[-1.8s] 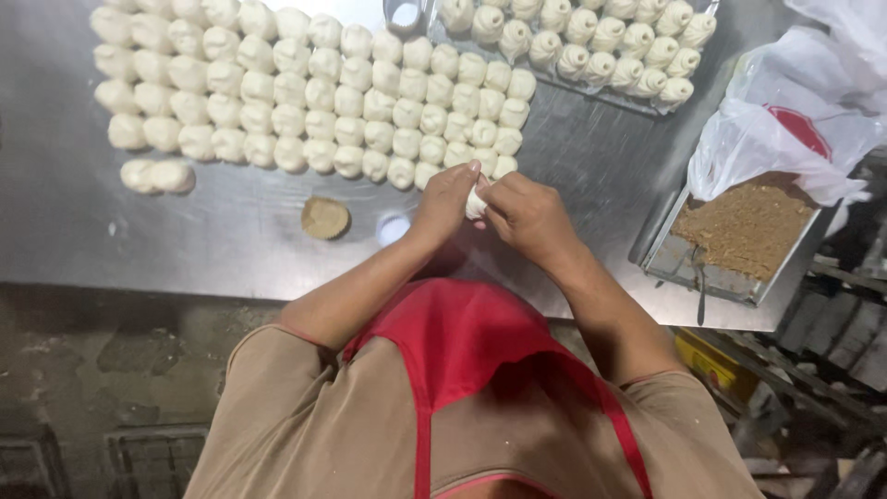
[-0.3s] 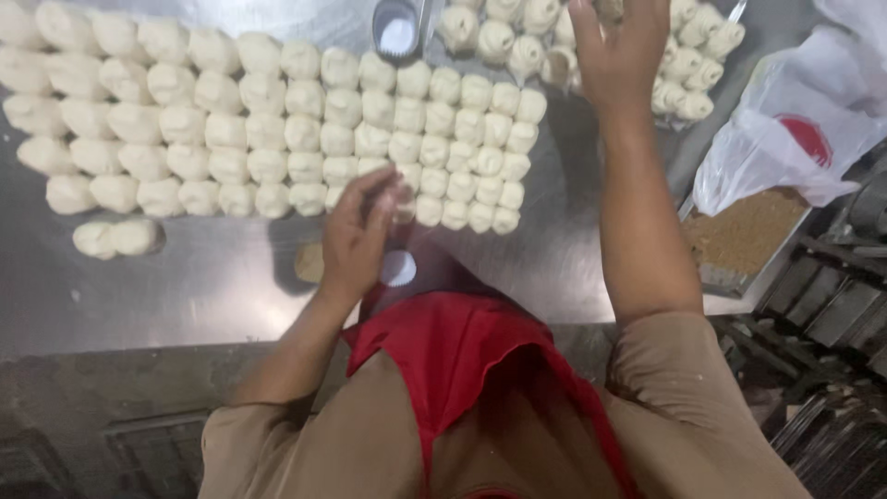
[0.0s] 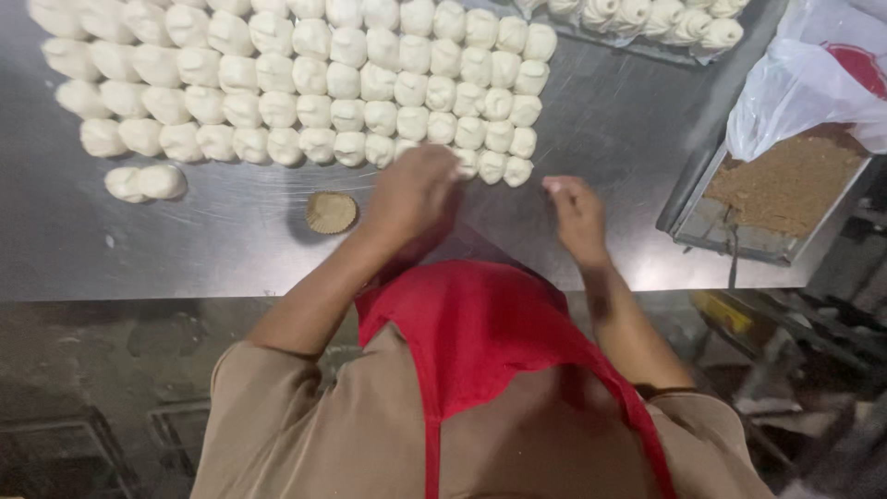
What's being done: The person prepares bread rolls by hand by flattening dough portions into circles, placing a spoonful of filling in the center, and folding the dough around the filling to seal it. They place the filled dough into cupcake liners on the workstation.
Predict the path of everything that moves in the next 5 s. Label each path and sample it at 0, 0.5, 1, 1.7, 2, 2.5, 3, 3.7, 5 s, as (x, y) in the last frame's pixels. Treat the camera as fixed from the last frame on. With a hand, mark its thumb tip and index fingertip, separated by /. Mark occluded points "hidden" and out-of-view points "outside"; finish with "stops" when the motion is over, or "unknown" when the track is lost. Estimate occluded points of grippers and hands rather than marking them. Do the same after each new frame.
white dough portion: (517, 171) (529, 192) (560, 215) hidden hidden hidden hidden (555, 211) (737, 47)
white dough portion: (491, 166) hidden hidden hidden hidden hidden hidden (491, 198) (626, 98)
white dough portion: (523, 141) (523, 141) (523, 141) (523, 141) (523, 141) (523, 141) (523, 141) (523, 141) (490, 87)
white dough portion: (499, 136) (499, 136) (499, 136) (499, 136) (499, 136) (499, 136) (499, 136) (499, 136) (447, 65)
left hand: (453, 169)/(454, 155) (526, 217)/(526, 210) (476, 215)/(478, 199) (551, 214)/(547, 162) (546, 210)/(548, 162) (559, 207)/(558, 157) (568, 213)/(562, 161) (495, 188)/(484, 180) (465, 65)/(466, 76)
right hand: (555, 175)/(550, 167) (536, 218)/(546, 203) (575, 238)/(579, 226) (565, 214)/(598, 164) (557, 209)/(585, 163) (564, 208)/(588, 163) (569, 206)/(604, 162) (573, 213)/(572, 202) (495, 102)/(502, 82)

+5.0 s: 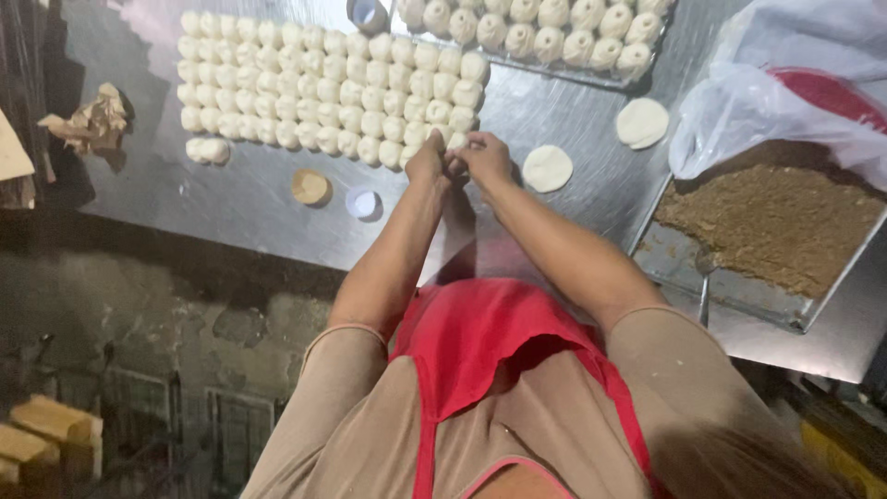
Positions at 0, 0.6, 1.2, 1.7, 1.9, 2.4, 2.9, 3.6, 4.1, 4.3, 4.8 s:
white dough portion: (459, 143) (532, 248) (532, 245) (533, 242) (533, 241) (545, 245) (557, 249) (637, 118) (636, 103) stops
white dough portion: (437, 134) (432, 238) hidden hidden hidden hidden (480, 231) (545, 152) stops
white dough portion: (463, 118) (463, 118) (463, 118) (463, 118) (463, 118) (463, 118) (463, 118) (463, 118) (479, 102) (479, 106) (553, 220)
white dough portion: (438, 112) (438, 112) (438, 112) (438, 112) (438, 112) (438, 112) (438, 112) (438, 112) (454, 95) (457, 98) (433, 208)
left hand: (433, 127)/(439, 136) (429, 244)/(418, 237) (485, 210)/(468, 169) (497, 212)/(477, 164) (489, 200)/(471, 157) (498, 218)/(480, 172) (473, 219)/(463, 213) (493, 143)/(489, 132) (446, 87)/(458, 104) (451, 89)/(460, 107) (433, 213)/(429, 217)
right hand: (457, 151)/(466, 138) (537, 247)/(538, 237) (516, 209)/(548, 169) (506, 204)/(534, 163) (510, 199)/(541, 158) (507, 219)/(537, 175) (559, 233)/(556, 228) (636, 130)/(652, 116) (470, 98)/(479, 93) (472, 104)/(484, 100) (556, 226)/(560, 215)

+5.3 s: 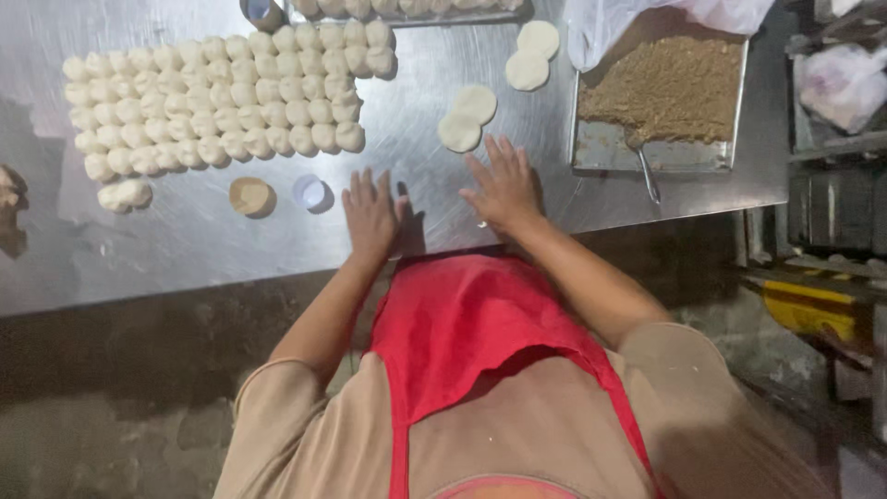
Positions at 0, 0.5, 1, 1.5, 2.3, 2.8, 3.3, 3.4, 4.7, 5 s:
white dough portion: (484, 223) (491, 217) (499, 211) (508, 204) (513, 70) stops
white dough portion: hidden hidden hidden (431, 211) (412, 65) stops
white dough portion: (380, 61) (380, 61) (380, 61) (380, 61) (380, 61) (393, 52) (515, 111) (510, 136) hidden hidden
white dough portion: (356, 60) (356, 60) (356, 60) (356, 60) (356, 60) (369, 45) (372, 78) (383, 131) hidden hidden
left hand: (402, 206)/(382, 178) (437, 187)/(405, 142) (449, 196)/(418, 151) (425, 202)/(413, 201) (380, 82)/(389, 86) (368, 42)/(386, 58) (372, 85)/(373, 90) (385, 147)/(377, 152) (417, 173)/(392, 132) (422, 170)/(389, 126)
right hand: (465, 204)/(471, 165) (454, 186)/(476, 137) (462, 186)/(492, 138) (505, 201)/(511, 192) (495, 106)/(494, 97) (392, 56)/(400, 53) (519, 121)/(527, 108) (520, 149)/(523, 132) (445, 151)/(461, 101) (444, 151)/(465, 99)

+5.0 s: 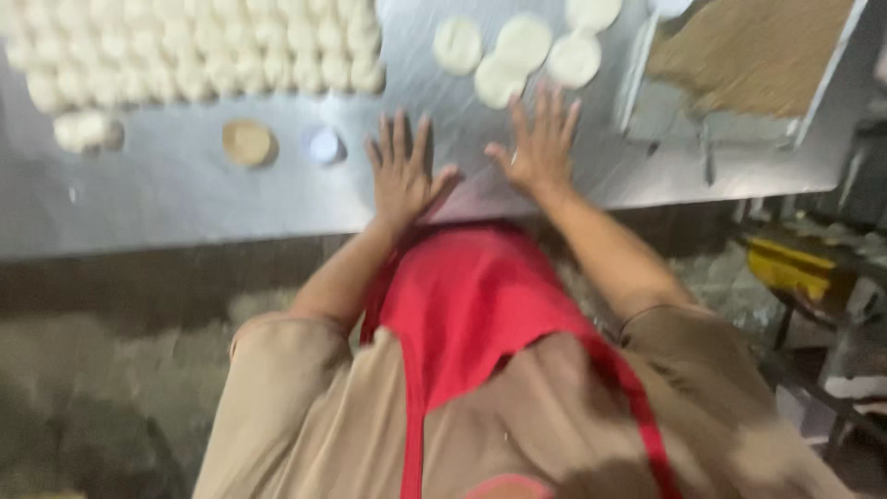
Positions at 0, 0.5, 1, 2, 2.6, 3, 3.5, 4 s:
white dough portion: hidden (525, 165) (531, 121) outside stops
white dough portion: hidden hidden (460, 151) (521, 6) stops
white dough portion: outside outside outside outside (554, 183) (543, 175) (529, 164) (514, 154)
left hand: (459, 164)/(423, 110) (416, 177)/(399, 156) (441, 155)/(425, 134) outside (436, 195)/(423, 185) (456, 145)/(435, 98) (463, 145)/(432, 88) (459, 137)/(419, 79)
right hand: (484, 142)/(514, 83) (532, 171)/(542, 130) (564, 126)/(569, 98) outside (551, 185)/(554, 172) (502, 160)/(515, 101) (485, 147)/(513, 83) (489, 117)/(515, 61)

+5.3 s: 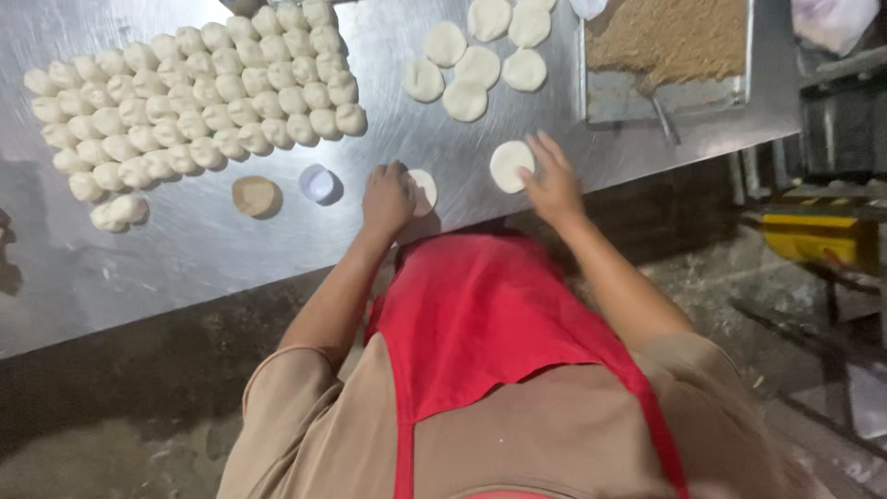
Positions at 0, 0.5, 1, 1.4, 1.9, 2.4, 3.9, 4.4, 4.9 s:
white dough portion: (511, 165) (561, 146) stops
white dough portion: (419, 191) (443, 171) (504, 169) (510, 140) (503, 135) (504, 133) (588, 74) (593, 78) (581, 83)
metal spoon: (658, 111) (658, 111) (614, 95) (650, 96) (664, 91) (670, 90) (603, 93) (600, 107) (663, 113)
spoonful of brown filling: hidden hidden hidden hidden hidden hidden (626, 60) (602, 77) (581, 84)
left hand: (421, 174)/(409, 152) (442, 172)/(423, 171) (496, 176)/(500, 153) (511, 140)/(508, 120) (499, 128)/(500, 117) (499, 125)/(499, 114) (570, 56)/(595, 56) (609, 81)/(592, 62) (592, 87)/(577, 55)
right hand: (522, 164)/(533, 130) (641, 177)/(648, 168) (658, 105)/(669, 107) (703, 106)/(694, 88) (709, 96)/(706, 92) (705, 100)/(706, 88) (674, 97)/(666, 82) (660, 99)/(650, 85) (705, 118)/(700, 105)

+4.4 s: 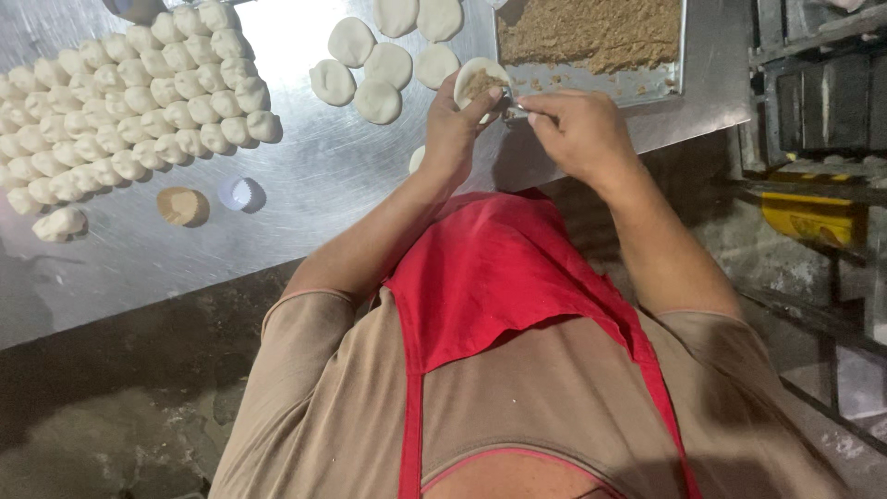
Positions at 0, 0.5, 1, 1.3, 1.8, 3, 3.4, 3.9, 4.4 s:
white dough portion: (481, 87) (464, 95) (487, 117) (483, 132) (335, 160) (167, 185) (187, 165) (185, 160) (174, 150)
metal spoon: (517, 107) (600, 103) (563, 55) stops
spoonful of brown filling: (480, 89) (466, 96) (489, 118) (484, 135) (336, 157) hidden hidden hidden hidden
left hand: (493, 91)/(481, 69) (471, 100)/(461, 65) (489, 128)/(483, 87) (475, 146)/(475, 101) (327, 165)/(334, 121) (181, 195)/(112, 160) (200, 171)/(127, 135) (205, 165)/(117, 130) (199, 159)/(123, 120)
right hand: (530, 112)/(521, 97) (614, 116)/(609, 101) (557, 121)/(565, 89) (514, 154)/(506, 112) (371, 169)/(354, 147) (206, 184)/(153, 160) (216, 165)/(186, 149) (207, 155)/(183, 142) (193, 153)/(155, 137)

